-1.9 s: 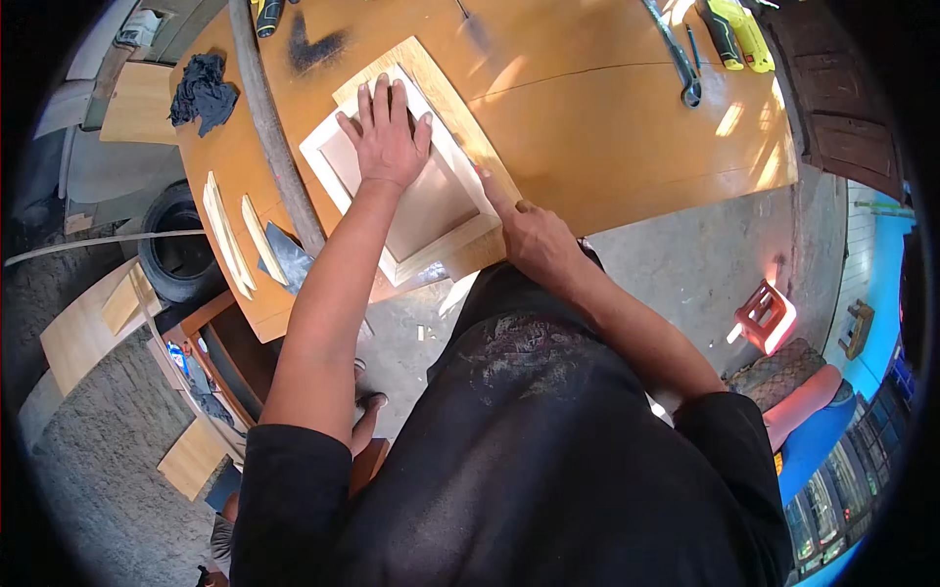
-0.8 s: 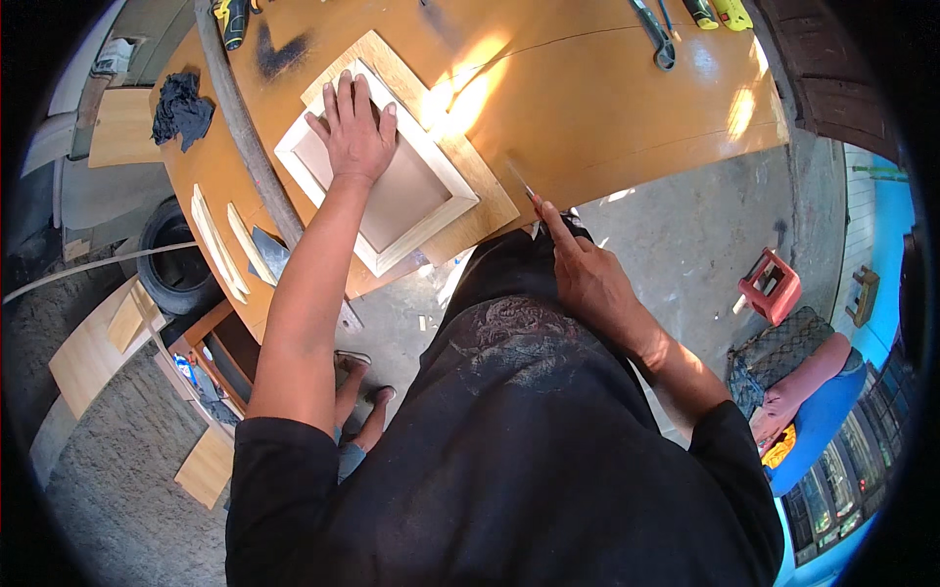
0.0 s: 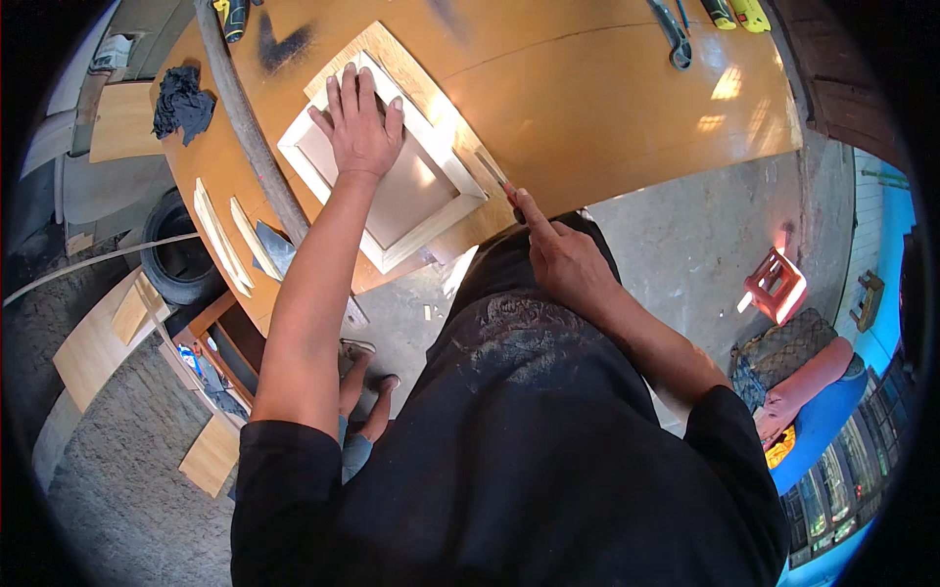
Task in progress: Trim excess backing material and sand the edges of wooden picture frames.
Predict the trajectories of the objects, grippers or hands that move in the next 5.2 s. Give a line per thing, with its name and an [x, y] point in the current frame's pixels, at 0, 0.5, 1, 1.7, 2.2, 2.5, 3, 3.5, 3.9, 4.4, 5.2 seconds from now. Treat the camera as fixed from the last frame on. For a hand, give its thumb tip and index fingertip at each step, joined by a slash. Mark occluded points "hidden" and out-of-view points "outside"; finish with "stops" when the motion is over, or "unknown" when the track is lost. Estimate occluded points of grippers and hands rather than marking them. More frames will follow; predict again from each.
wooden picture frame with backing: [382, 164] [385, 164] [385, 167] [385, 166] [382, 166] [384, 168] [385, 166] [385, 167] [382, 169] [382, 160] [207, 185]
red utility knife: [508, 189] [394, 73] [393, 74] [397, 80] [433, 121] [471, 167] [519, 229] [511, 207] [532, 174] [533, 136] [491, 10]
left hand: [398, 101]/[365, 71] [404, 107]/[372, 75] [406, 105]/[373, 74] [405, 106]/[373, 73] [407, 104]/[375, 72] [406, 102]/[373, 72] [405, 100]/[371, 70] [402, 102]/[369, 72] [396, 105]/[364, 74] [457, 231]/[455, 202] [130, 325]/[123, 292]
right hand: [538, 244]/[522, 188] [424, 110]/[398, 64] [415, 111]/[400, 70] [427, 121]/[405, 77] [471, 166]/[444, 117] [510, 222]/[483, 168] [557, 281]/[530, 229] [544, 249]/[530, 203] [536, 210]/[541, 182] [532, 166]/[533, 152] [478, 27]/[466, 18]

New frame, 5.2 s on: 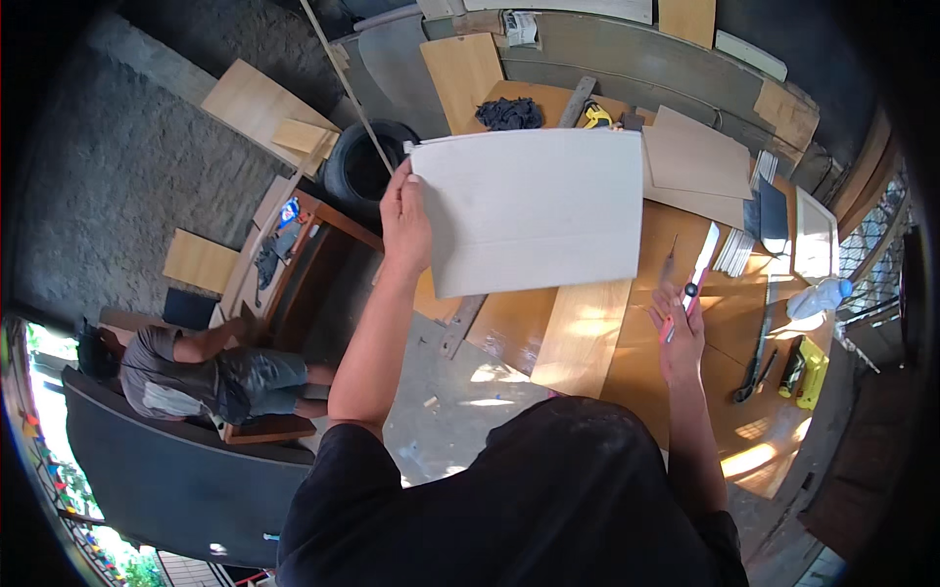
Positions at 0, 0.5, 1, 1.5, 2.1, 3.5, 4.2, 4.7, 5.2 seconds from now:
wooden picture frame with backing: [532, 210] [586, 272] [582, 297] [574, 302] [565, 320] [552, 347] [561, 352] stops
red utility knife: [689, 293] [696, 304] [692, 326] [685, 330] [676, 335] [589, 332] [633, 342] [645, 348] [642, 346]
left hand: [411, 174]/[424, 159] [491, 208]/[496, 195] [483, 223]/[491, 220] [480, 231]/[491, 229] [498, 247]/[507, 240] [538, 324]/[545, 313] [533, 328]/[540, 313] stops
right hand: [677, 296]/[676, 285] [672, 314]/[681, 296] [670, 332]/[677, 323] [664, 338]/[670, 329] [655, 343]/[663, 332] [597, 356]/[605, 323] [638, 360]/[647, 333] [651, 366]/[655, 337] [649, 363]/[653, 336]

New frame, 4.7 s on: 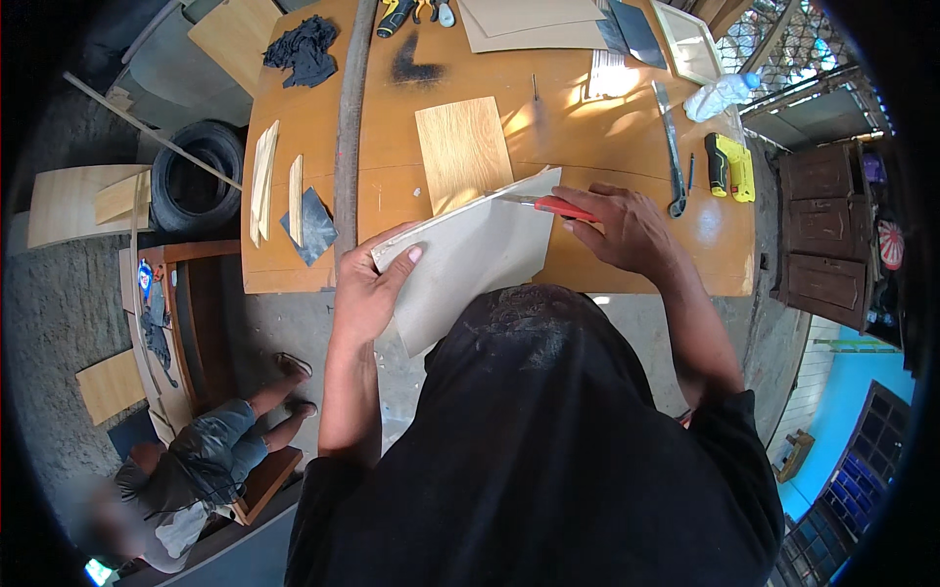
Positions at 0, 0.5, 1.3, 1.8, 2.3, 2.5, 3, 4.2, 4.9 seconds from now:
wooden picture frame with backing: [464, 257] [468, 257] [465, 264] [448, 259] [413, 245] [416, 226] [449, 196] [427, 201] [442, 180]
red utility knife: [558, 207] [555, 207] [552, 162] [581, 118] [700, 287] [725, 310] [587, 204] [558, 162] [577, 188]
thin strip of backing offcut: hidden [537, 184] [518, 178] [547, 122] hidden hidden hidden hidden hidden
left hand: [418, 251]/[417, 227] [421, 251]/[420, 227] [418, 255]/[419, 230] [373, 244]/[377, 226] [325, 230]/[337, 220] [313, 206]/[335, 207] [320, 182]/[351, 175] [332, 215]/[345, 200] [353, 224]/[350, 193]
right hand: [575, 224]/[563, 190] [571, 221]/[561, 191] [534, 195]/[549, 184] [562, 121]/[549, 116] [697, 312]/[696, 304] [713, 325]/[717, 320] [587, 223]/[581, 215] [546, 171]/[543, 145] [570, 190]/[569, 173]

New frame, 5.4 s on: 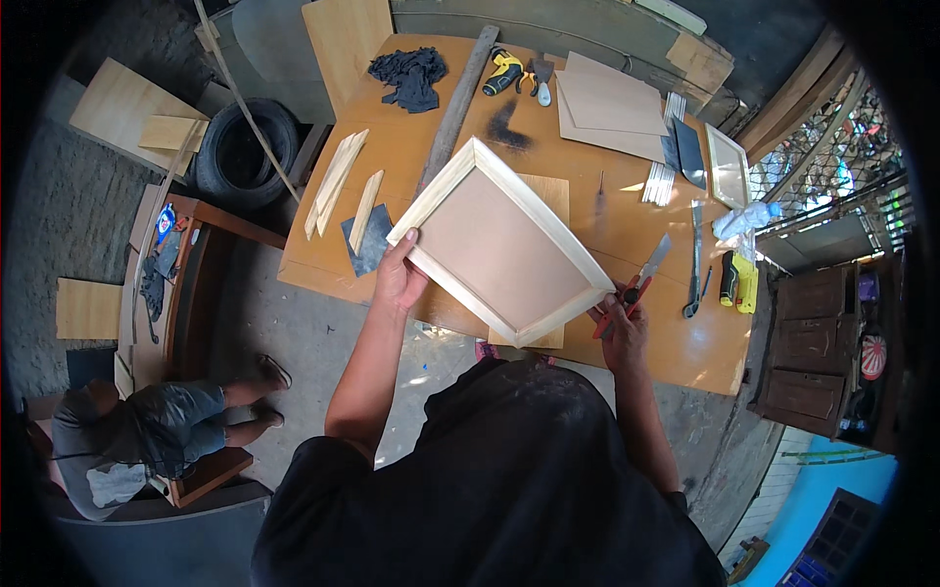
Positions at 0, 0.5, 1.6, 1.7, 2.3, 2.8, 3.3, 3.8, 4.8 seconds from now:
wooden picture frame with backing: [499, 245] [494, 251] [454, 233] [449, 225] [478, 244] [545, 196] [552, 199] [540, 205] [517, 221]
red utility knife: [632, 293] [614, 295] [612, 293] [613, 292] [595, 315] stops
left hand: [413, 231]/[419, 218] [434, 241]/[436, 215] [378, 217]/[393, 204] [374, 206]/[390, 193] [435, 156]/[465, 169] [450, 200]/[471, 174] [440, 212]/[458, 187] [455, 211]/[465, 185] [431, 240]/[434, 219]
right hand: [611, 297]/[610, 281] [598, 294]/[598, 285] [608, 307]/[621, 291] [608, 307]/[622, 289] [554, 263]/[538, 251] [567, 266]/[566, 248] [562, 271]/[568, 244] [566, 271]/[560, 256] [605, 264]/[597, 243]

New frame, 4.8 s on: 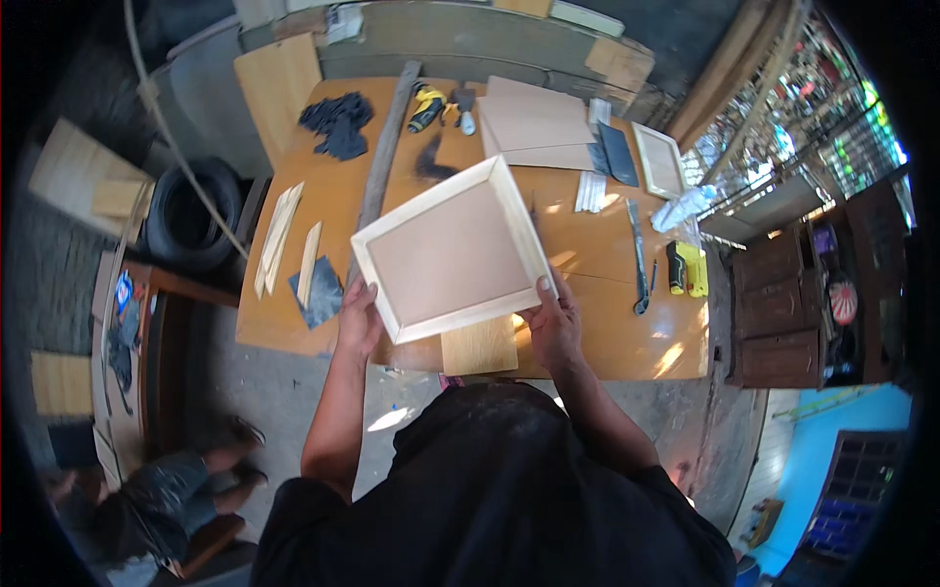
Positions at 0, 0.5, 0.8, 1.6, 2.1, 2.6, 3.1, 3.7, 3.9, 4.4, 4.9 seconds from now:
wooden picture frame with backing: [452, 254] [522, 280] [528, 233] [659, 161] [657, 165] [659, 168] [666, 170] [658, 163] [660, 166] [658, 160] [656, 158]
left hand: [374, 285]/[375, 263] [429, 297]/[429, 279] [454, 264]/[453, 249] [621, 141]/[619, 135] [622, 153]/[616, 152] [625, 155]/[607, 150] [634, 167]/[619, 157] [622, 166]/[614, 154] [628, 169]/[617, 158] [621, 158]/[607, 148] [578, 146]/[563, 118]
right hand: [544, 280]/[534, 262] [570, 330]/[559, 316] [612, 303]/[596, 282] [694, 320]/[678, 306] [673, 325]/[661, 314] [669, 316]/[657, 309] [703, 217]/[702, 216] [677, 208]/[678, 207] [677, 210]/[678, 211] [678, 208]/[677, 208] [666, 294]/[666, 291]

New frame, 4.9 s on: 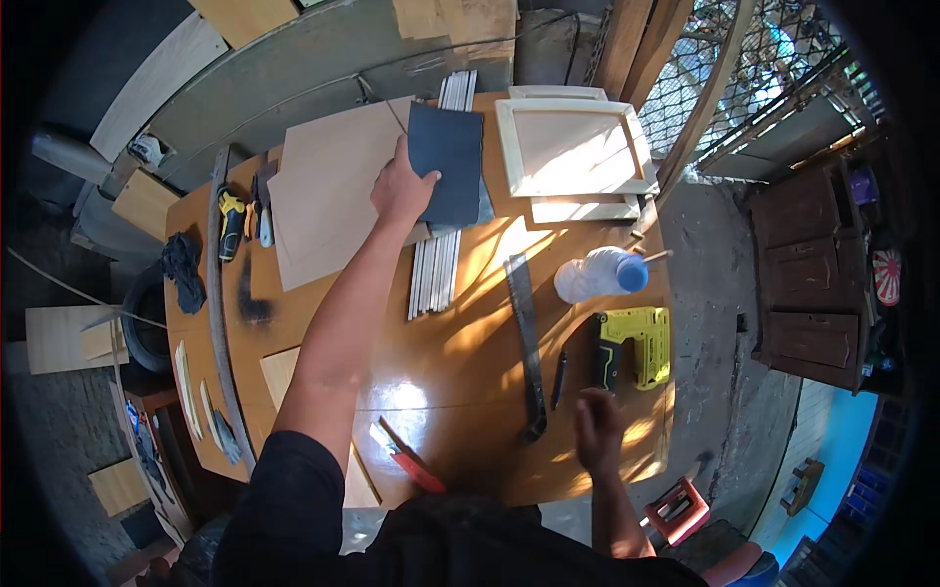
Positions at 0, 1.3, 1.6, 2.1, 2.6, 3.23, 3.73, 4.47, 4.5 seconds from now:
light wood-grain board: [286, 382] [286, 382] [286, 382] [286, 382] [286, 382] [320, 420] [334, 411] stops
stack of brown backing sheets: [332, 188] [328, 178] [333, 180] [326, 178] [342, 161] [325, 172] stops
left hand: [433, 172]/[399, 137] [352, 253]/[354, 203] [324, 262]/[334, 222] [317, 236]/[331, 202] [314, 232]/[330, 198] [279, 406]/[254, 392] [320, 434]/[294, 412] [324, 425]/[307, 400] [323, 424]/[306, 400]
right hand: [584, 402]/[587, 393] [387, 148]/[397, 124] [361, 113]/[380, 88] [328, 138]/[346, 116] [312, 163]/[322, 126] [456, 475]/[454, 467] [443, 438]/[457, 414] [415, 442]/[426, 434] [406, 439]/[418, 432]

